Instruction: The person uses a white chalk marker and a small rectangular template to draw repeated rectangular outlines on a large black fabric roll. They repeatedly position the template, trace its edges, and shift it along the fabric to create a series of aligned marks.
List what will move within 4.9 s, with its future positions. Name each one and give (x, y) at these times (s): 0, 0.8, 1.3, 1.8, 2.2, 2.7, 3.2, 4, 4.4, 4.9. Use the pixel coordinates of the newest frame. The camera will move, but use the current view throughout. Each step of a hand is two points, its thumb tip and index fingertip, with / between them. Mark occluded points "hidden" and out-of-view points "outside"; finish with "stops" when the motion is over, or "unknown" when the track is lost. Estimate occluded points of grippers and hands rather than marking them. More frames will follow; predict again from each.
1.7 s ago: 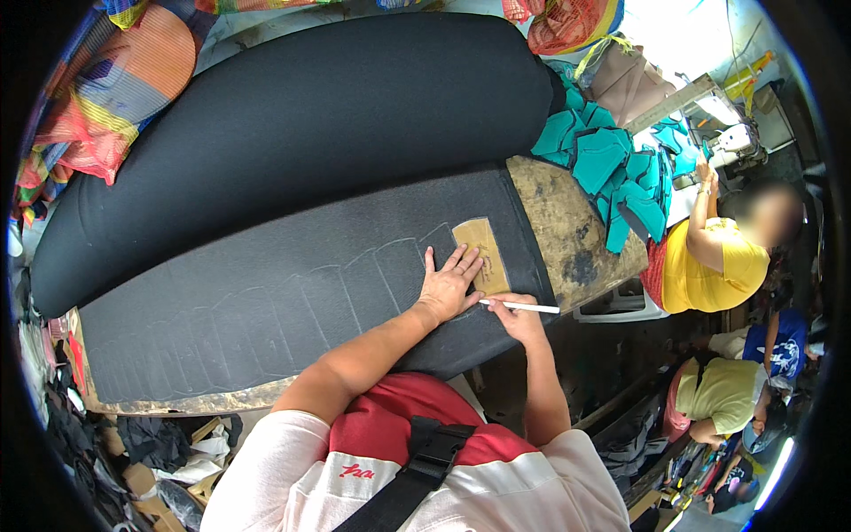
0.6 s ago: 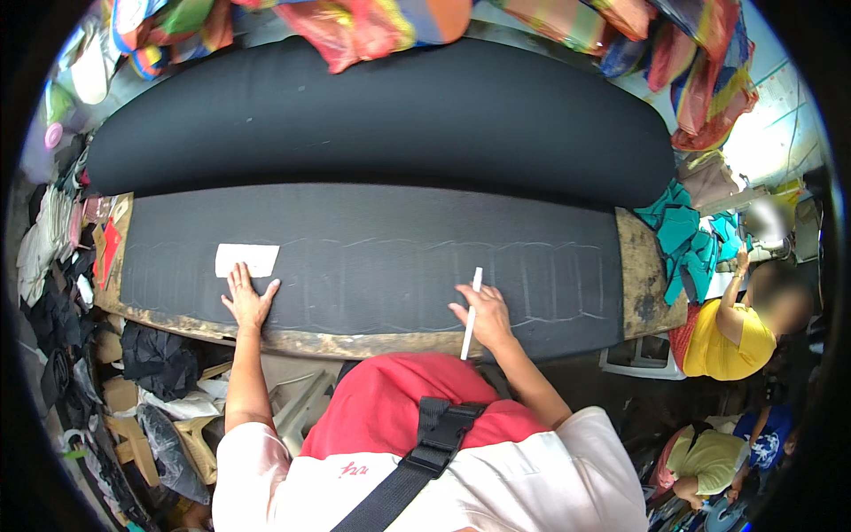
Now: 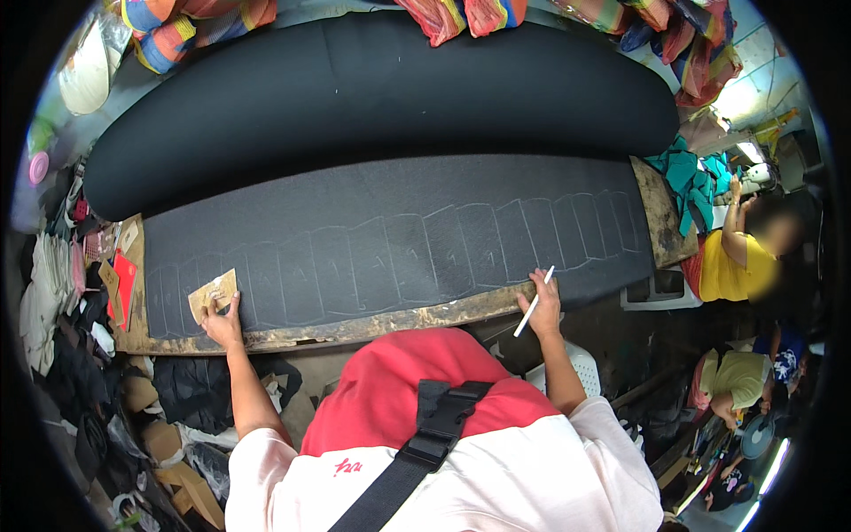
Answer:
small rectangular cardboard template: (214, 295) (393, 229) (343, 216) hidden hidden hidden hidden (328, 220) (335, 215) (197, 232)
white chalk marker: (535, 302) (528, 258) (527, 254) (543, 244) (554, 245) (588, 236) (609, 232) (627, 233) (567, 250) (498, 273)
left hand: (241, 298)/(210, 296) (427, 263)/(386, 229) (387, 224)/(345, 215) unknown
right hand: (520, 295)/(531, 273) (516, 245)/(517, 235) (514, 240)/(514, 231) (533, 230)/(532, 223) (550, 229)/(549, 223) (579, 224)/(579, 220) (603, 221)/(604, 216) (620, 220)/(621, 218) (552, 248)/(555, 232) (499, 267)/(498, 260)

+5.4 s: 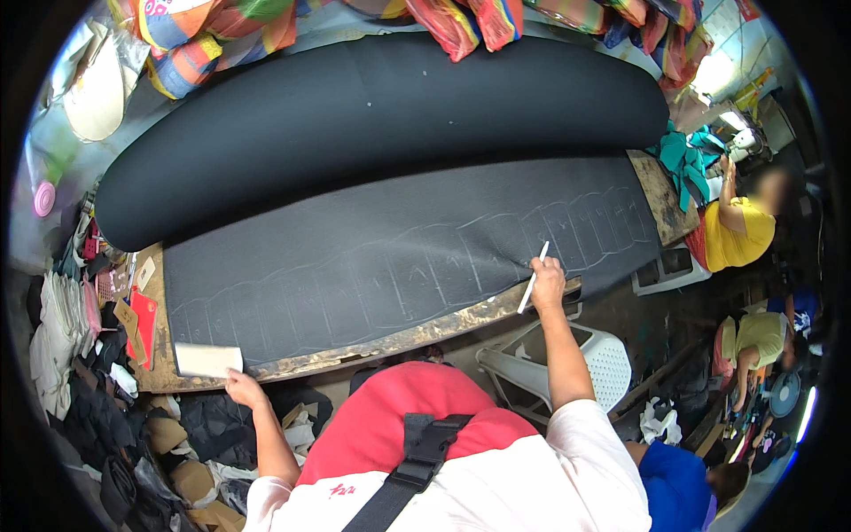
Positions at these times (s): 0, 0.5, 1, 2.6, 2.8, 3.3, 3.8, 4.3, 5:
small rectangular cardboard template: (207, 360) (235, 377) (264, 422) (226, 320) (212, 316) (213, 327) (212, 328) (211, 330) (205, 328)
white chalk marker: (533, 277) (558, 316) (583, 326) (292, 207) (249, 332) (239, 341) (235, 344) stops
large black fabric roll with unrolled sheet: (425, 226) (429, 236) (439, 268) (363, 234) stops
left hand: (226, 366)/(229, 369) (230, 363)/(240, 363) (276, 415)/(278, 416) (228, 344)/(228, 341) (212, 343)/(204, 338) (211, 353)/(206, 349) (211, 352)/(206, 350) (208, 356)/(207, 351) (220, 351)/(211, 334)
right hand: (534, 271)/(533, 268) (558, 308)/(557, 305) (581, 324)/(579, 315) (270, 206)/(285, 188) (236, 337)/(233, 317) (232, 351)/(222, 329) stops

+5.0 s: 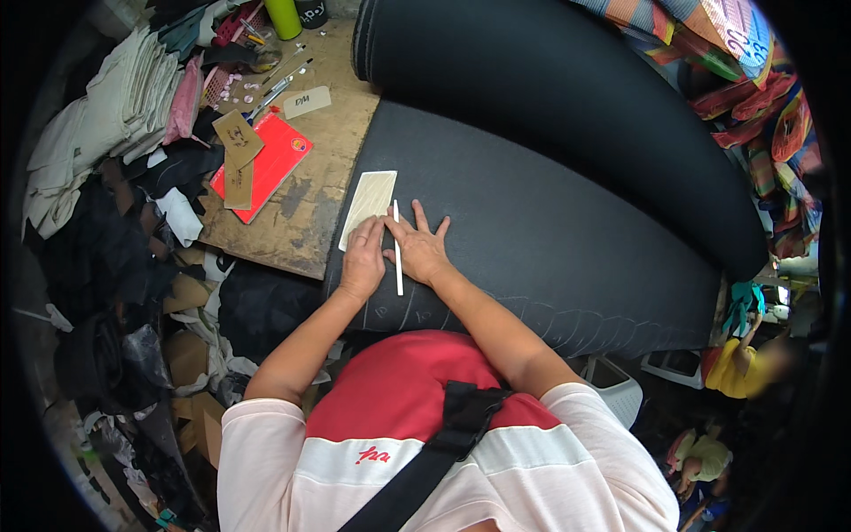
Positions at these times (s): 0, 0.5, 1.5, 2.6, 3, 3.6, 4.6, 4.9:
small rectangular cardboard template: (368, 209) (373, 208) (370, 213) (374, 212) (372, 211) (409, 220) (409, 220) (405, 215)
white chalk marker: (398, 247) (401, 248) (381, 153) (380, 276) (467, 226) (433, 230) (433, 271) (413, 284)
left hand: (376, 244)/(378, 221) (375, 245)/(386, 219) (399, 252)/(387, 225) (369, 230)/(379, 198) (381, 210)/(354, 175) (395, 245)/(398, 200) (393, 247)/(397, 203) unknown
right hand: (390, 254)/(386, 217) (391, 254)/(388, 217) (362, 173)/(363, 172) (363, 265)/(362, 259) (436, 208)/(429, 209) (420, 227)/(432, 198) (425, 256)/(429, 254) (399, 276)/(401, 271)

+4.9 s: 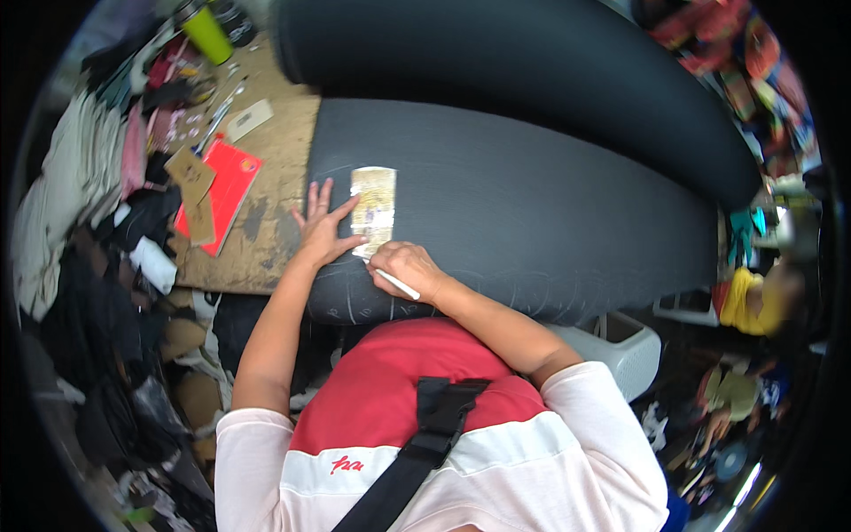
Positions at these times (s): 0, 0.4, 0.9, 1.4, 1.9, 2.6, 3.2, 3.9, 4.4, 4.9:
small rectangular cardboard template: (371, 211) (365, 206) (417, 215) (412, 216) (413, 216) (413, 215) (494, 201) (451, 207) (450, 218) (450, 217)
white chalk marker: (392, 281) (476, 274) (468, 219) (461, 188) (458, 180) (492, 239) (500, 236) (473, 258) (496, 211) (470, 170)
right hand: (376, 275)/(377, 270) (457, 257)/(454, 248) (434, 220)/(441, 195) (432, 182)/(432, 177) (441, 176)/(440, 174) (468, 228)/(465, 224) (468, 224)/(476, 206) (457, 259)/(456, 234) (473, 198)/(471, 189) (453, 168)/(452, 167)

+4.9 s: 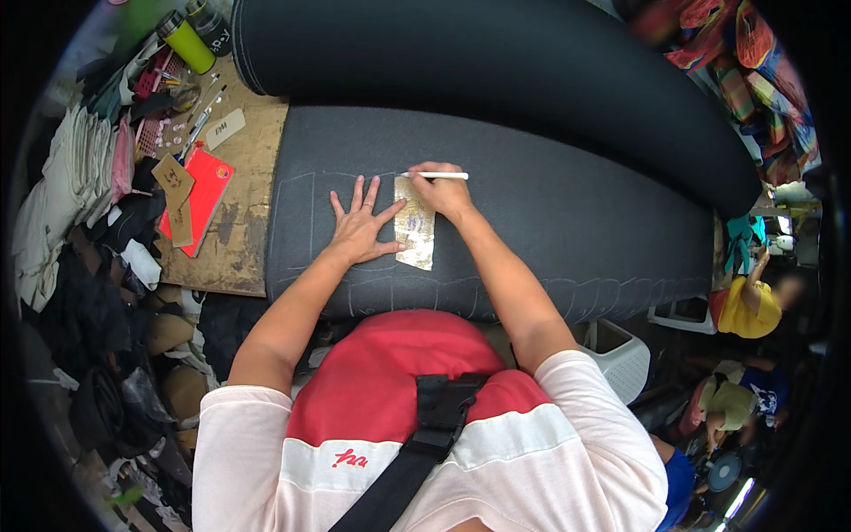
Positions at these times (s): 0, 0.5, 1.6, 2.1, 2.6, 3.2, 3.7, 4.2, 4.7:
small rectangular cardboard template: (415, 222) (415, 221) (461, 205) (453, 224) (454, 225) (454, 222) (476, 220) (484, 228) (483, 228)
white chalk marker: (435, 174) (451, 281) (530, 234) (478, 238) (486, 179) (473, 279) (558, 231) (508, 246) (513, 186)
left hand: (402, 252)/(404, 203) (401, 254)/(403, 204) (448, 218)/(440, 212) (440, 258)/(443, 207) (442, 259)/(443, 209) (440, 253)/(441, 204) (467, 199)/(475, 189) (477, 258)/(478, 211) (477, 257)/(478, 210)
right hand: (416, 173)/(417, 172) (436, 266)/(437, 264) (508, 213)/(499, 208) (465, 230)/(467, 211) (462, 176)/(462, 176) (449, 274)/(448, 270) (540, 208)/(524, 210) (494, 237)/(501, 221) (496, 183)/(493, 181)

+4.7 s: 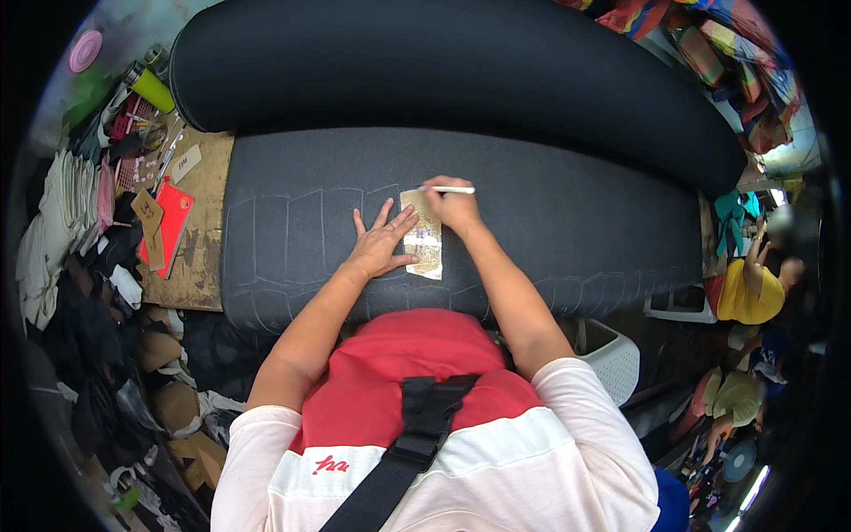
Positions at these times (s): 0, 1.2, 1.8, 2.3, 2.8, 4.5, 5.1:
small rectangular cardboard template: (422, 234) (478, 208) (456, 236) (458, 238) (456, 235) (439, 231) (439, 231)
white chalk marker: (447, 189) (538, 241) (491, 235) (501, 200) (471, 292) (345, 211) (343, 214)
left hand: (416, 265)/(415, 217) (452, 217)/(461, 210) (449, 275)/(449, 222) (453, 273)/(450, 223) (450, 271)/(446, 222) (334, 249)/(328, 246) (330, 251)/(323, 247)
right hand: (428, 187)/(427, 186) (522, 225)/(511, 214) (477, 218)/(480, 206) (482, 192)/(480, 192) (455, 285)/(452, 282) (628, 281)/(645, 281) (643, 274)/(665, 281)

